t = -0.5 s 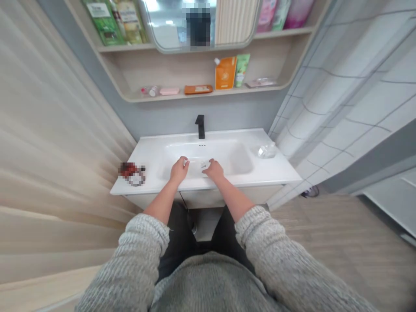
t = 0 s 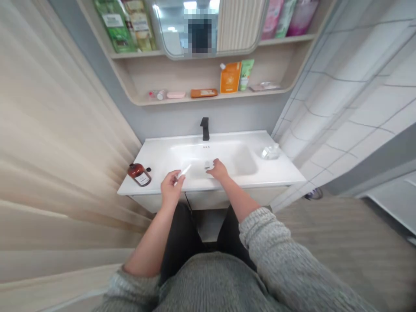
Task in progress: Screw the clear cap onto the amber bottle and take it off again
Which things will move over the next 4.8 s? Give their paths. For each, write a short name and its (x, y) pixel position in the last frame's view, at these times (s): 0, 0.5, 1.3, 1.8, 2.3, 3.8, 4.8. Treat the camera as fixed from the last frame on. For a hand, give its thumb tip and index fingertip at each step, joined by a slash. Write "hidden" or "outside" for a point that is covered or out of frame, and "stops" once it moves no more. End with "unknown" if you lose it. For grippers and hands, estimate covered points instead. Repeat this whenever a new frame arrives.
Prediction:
amber bottle: (139, 174) (139, 174) (138, 174) (146, 171) (189, 162) stops
white pump cap with tube: (181, 174) (121, 183) hidden hidden hidden hidden hidden
left hand: (180, 176)/(178, 172) (125, 186)/(119, 187) (138, 176)/(121, 167) (155, 172)/(140, 165) (194, 168)/(187, 156) (190, 168)/(195, 157) (190, 167)/(196, 157)

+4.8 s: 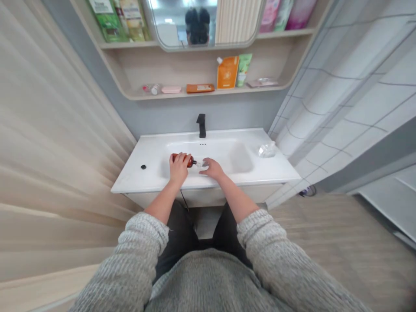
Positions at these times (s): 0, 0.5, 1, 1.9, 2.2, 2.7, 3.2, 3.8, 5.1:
amber bottle: (184, 160) (183, 160) (184, 160) (184, 159) (184, 159) (183, 160) (184, 159) (184, 157) (186, 151)

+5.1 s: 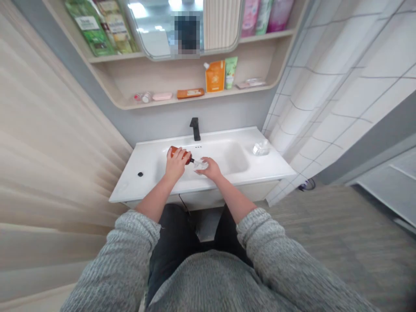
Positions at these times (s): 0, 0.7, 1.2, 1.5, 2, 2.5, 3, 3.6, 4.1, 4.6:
amber bottle: (181, 155) (180, 154) (181, 153) (181, 152) (182, 150) (183, 148) (184, 148) (184, 147) (181, 153) (172, 168)
left hand: (183, 161)/(191, 153) (183, 160)/(191, 153) (183, 159)/(192, 153) (184, 159)/(192, 153) (185, 158)/(194, 153) (187, 157)/(195, 152) (188, 157)/(197, 152) (189, 156)/(198, 152) (184, 158)/(191, 150) (178, 171)/(168, 161)

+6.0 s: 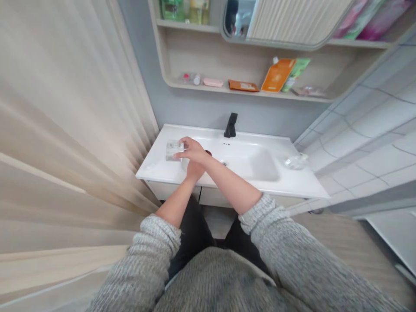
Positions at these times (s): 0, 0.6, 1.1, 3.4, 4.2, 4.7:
amber bottle: (207, 154) (170, 193) (143, 193) (162, 141) stops
clear square dispenser bottle: (174, 151) (186, 150) (169, 164) stops
white pump cap with tube: hidden hidden (149, 166) (149, 166) (143, 155) (152, 150)
left hand: (206, 161)/(204, 154) (180, 200)/(165, 180) (154, 198)/(136, 181) (160, 146)/(151, 136) (146, 159)/(141, 156) (161, 153)/(155, 152)
right hand: (173, 155)/(178, 144) (185, 156)/(188, 144) (165, 172)/(171, 160) (228, 181)/(227, 177) stops

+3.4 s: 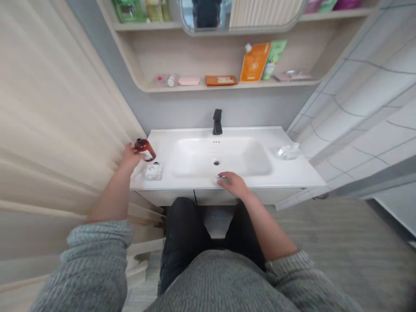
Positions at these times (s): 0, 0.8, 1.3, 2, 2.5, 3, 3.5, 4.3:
white pump cap with tube: (138, 174) (126, 168) (135, 161) (151, 165) (150, 164) (148, 165) (150, 167) (150, 169)
left hand: (145, 155)/(135, 145) (130, 171)/(125, 169) (144, 163)/(139, 163) (153, 170)/(152, 164) (154, 167)/(152, 160) (153, 167)/(147, 158) (156, 168)/(147, 159) (159, 170)/(146, 160)

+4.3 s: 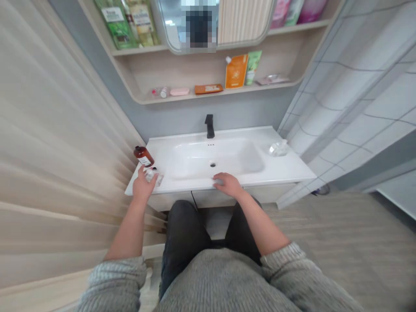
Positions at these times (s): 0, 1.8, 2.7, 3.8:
clear square dispenser bottle: (155, 178) (169, 175) (220, 219) (274, 173)
white pump cap with tube: (149, 173) (163, 172) (218, 215) (280, 170)
left hand: (157, 174)/(144, 165) (176, 179)/(163, 166) (222, 214)/(214, 184) (194, 183)/(193, 177)
right hand: (215, 184)/(213, 179) (211, 188)/(208, 177) (217, 236)/(218, 199) (266, 177)/(280, 171)

